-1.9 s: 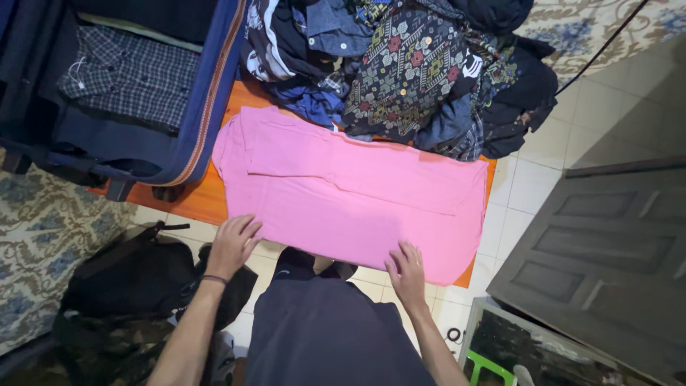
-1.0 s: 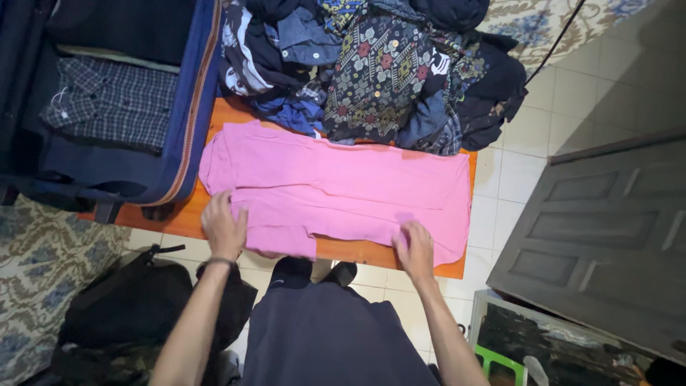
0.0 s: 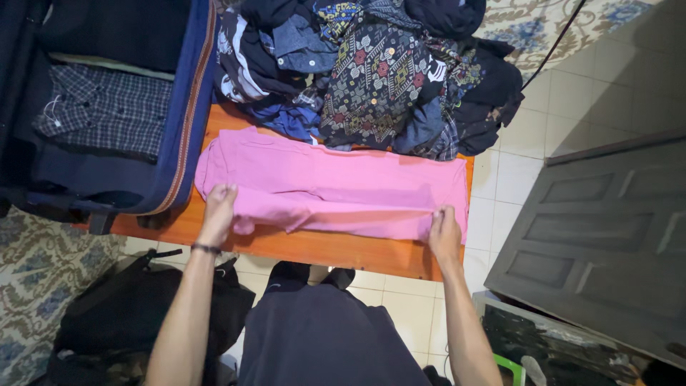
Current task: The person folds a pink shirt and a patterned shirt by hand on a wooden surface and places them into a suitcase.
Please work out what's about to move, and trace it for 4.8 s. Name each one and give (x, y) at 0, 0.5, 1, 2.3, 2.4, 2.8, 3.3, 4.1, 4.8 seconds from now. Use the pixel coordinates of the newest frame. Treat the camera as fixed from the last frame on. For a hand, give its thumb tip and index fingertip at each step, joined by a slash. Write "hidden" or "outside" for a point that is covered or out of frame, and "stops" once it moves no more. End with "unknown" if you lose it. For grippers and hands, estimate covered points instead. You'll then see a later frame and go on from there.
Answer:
pink shirt: (332, 190) (328, 180) (329, 196) (328, 221) stops
left hand: (234, 188)/(237, 190) (232, 151)/(224, 145) (262, 193)/(243, 172) (331, 236)/(330, 210) (332, 235)/(332, 209) (330, 231)/(326, 206) (235, 217)/(215, 200) (290, 223)/(287, 205) (343, 229)/(344, 205)
right hand: (438, 212)/(439, 210) (405, 190)/(408, 179) (372, 223)/(386, 200) (395, 238)/(404, 216) (419, 234)/(429, 214) (359, 231)/(369, 209) (357, 230)/(367, 207) (387, 228)/(400, 209) (434, 229)/(450, 213)

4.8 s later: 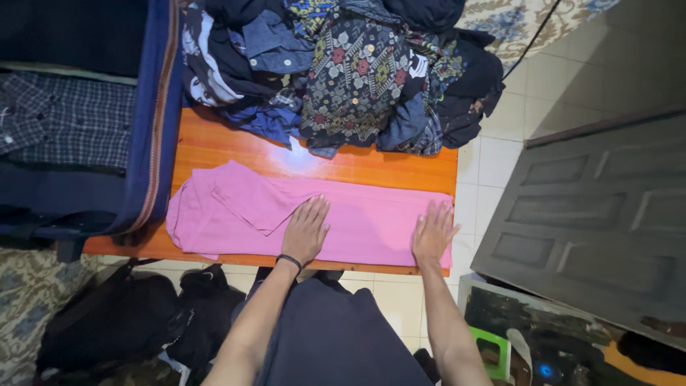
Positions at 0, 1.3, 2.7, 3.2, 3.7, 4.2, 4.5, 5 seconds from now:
pink shirt: (309, 220) (312, 225) (306, 224) (311, 220) (321, 224) (333, 227) (332, 222) (343, 218)
left hand: (328, 228)/(328, 203) (216, 213)/(222, 213) (247, 208)/(230, 188) (240, 206)/(220, 185) (348, 236)/(349, 213) (369, 240)/(369, 215) (418, 257)/(423, 233) (440, 259)/(441, 234)
right hand: (420, 219)/(435, 202) (293, 205)/(295, 201) (270, 225)/(276, 197) (313, 221)/(318, 195) (349, 235)/(357, 212) (444, 231)/(469, 218) (446, 229)/(466, 220) (460, 228)/(465, 225)

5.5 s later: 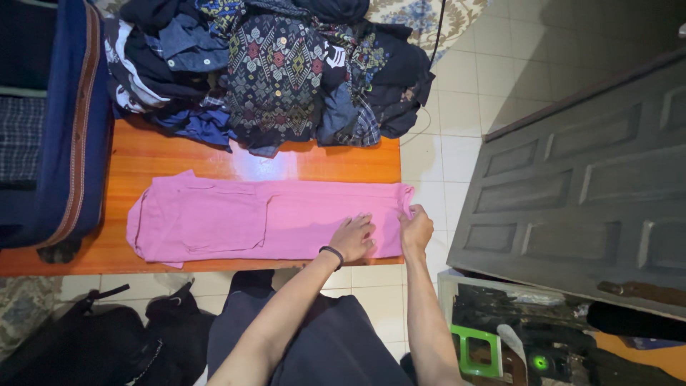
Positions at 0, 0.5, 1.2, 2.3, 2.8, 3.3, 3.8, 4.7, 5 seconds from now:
pink shirt: (268, 220) (258, 220) (252, 224) (252, 223) (256, 221) (262, 223) (260, 214) (218, 217) (230, 217)
left hand: (373, 243)/(372, 232) (362, 208)/(365, 220) (339, 216)/(333, 200) (345, 189)/(341, 189) (360, 220)/(360, 198) (359, 230)/(356, 204) (361, 201)/(362, 204) (172, 210)/(168, 206) (180, 214)/(178, 212)
right hand: (399, 214)/(411, 209) (355, 230)/(355, 217) (348, 223)/(356, 203) (348, 225)/(359, 204) (368, 216)/(381, 210) (370, 217)/(379, 219) (352, 214)/(356, 205) (272, 212)/(287, 197) (287, 205)/(294, 203)

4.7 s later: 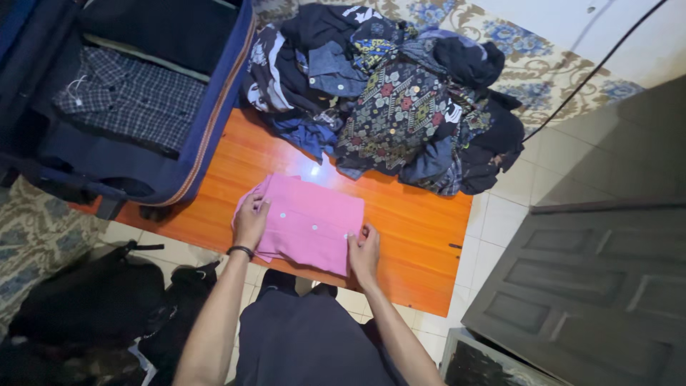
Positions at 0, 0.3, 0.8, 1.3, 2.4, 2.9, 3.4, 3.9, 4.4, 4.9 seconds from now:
pink shirt: (302, 223) (310, 225) (337, 229) stops
left hand: (268, 204)/(262, 198) (275, 210)/(270, 207) (299, 216)/(296, 215) (297, 200)/(292, 201) (307, 220)/(315, 201) (283, 236)/(288, 223) (299, 253)/(289, 252) (299, 246)/(294, 243) (289, 253)/(288, 241) (282, 255)/(297, 246)
right hand: (351, 234)/(367, 225) (360, 231)/(365, 231) (386, 235)/(392, 234) (359, 234)/(378, 218) (379, 237)/(391, 221) (378, 258)/(393, 242) (371, 282)/(380, 262) (371, 279)/(381, 261) (379, 286)/(378, 264) (383, 281)/(377, 268)

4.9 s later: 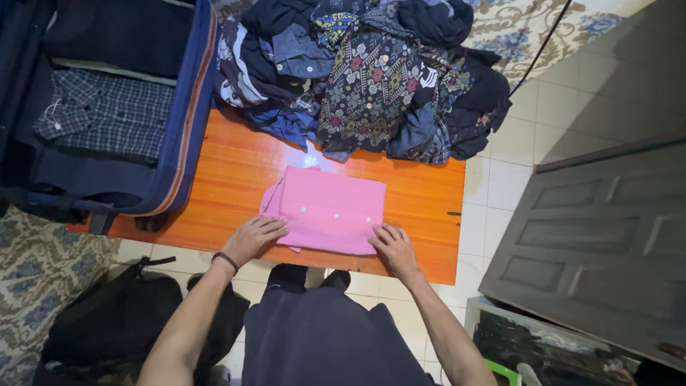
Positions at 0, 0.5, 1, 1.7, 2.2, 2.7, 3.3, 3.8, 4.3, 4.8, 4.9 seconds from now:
pink shirt: (326, 211) (322, 213) (319, 226) (317, 228) (321, 226) (333, 223) (287, 197) (134, 120) (131, 108) (157, 120) (143, 115)
left hand: (274, 240)/(287, 229) (270, 218)/(273, 211) (274, 190)/(278, 192) (316, 216)/(312, 195) (284, 218)/(255, 205) (296, 215)/(279, 211) (238, 187)/(220, 177) (66, 100)/(56, 96) (82, 89)/(71, 83) (98, 103)/(84, 96) (83, 93)/(60, 70)
right hand: (379, 252)/(371, 240) (382, 233)/(379, 227) (376, 202)/(376, 203) (346, 215)/(355, 195) (366, 221)/(384, 210) (372, 221)/(379, 216) (345, 193)/(349, 189) (207, 119)/(218, 115) (171, 109)/(186, 87) (209, 124)/(226, 112) (205, 122)/(218, 97)

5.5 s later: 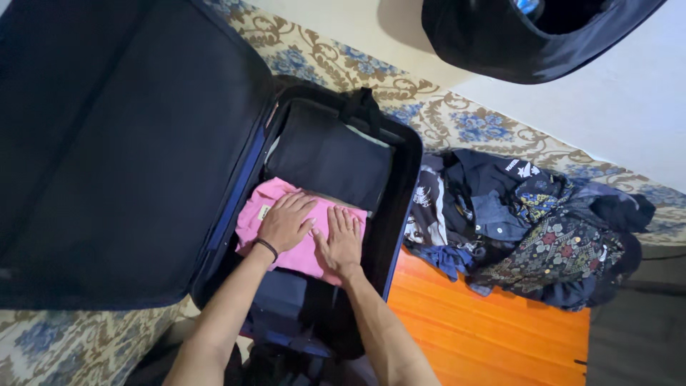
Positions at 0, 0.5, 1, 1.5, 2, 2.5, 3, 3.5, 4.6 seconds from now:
pink shirt: (302, 229) (303, 226) (302, 226) (304, 230) (303, 234) (299, 228) (299, 226) (304, 230) (317, 248)
left hand: (313, 219)/(314, 199) (307, 217)/(307, 196) (304, 218)/(303, 196) (298, 208)/(291, 188) (293, 210)/(283, 189) (276, 250)/(300, 210) (278, 248)/(300, 211) (296, 273)/(319, 223) (478, 262)/(486, 243)
right hand: (314, 230)/(333, 207) (315, 229)/(338, 208) (313, 229)/(337, 209) (331, 223)/(354, 206) (333, 229)/(369, 221) (316, 287)/(323, 233) (327, 264)/(326, 225) (328, 283)/(342, 227) (503, 271)/(517, 262)

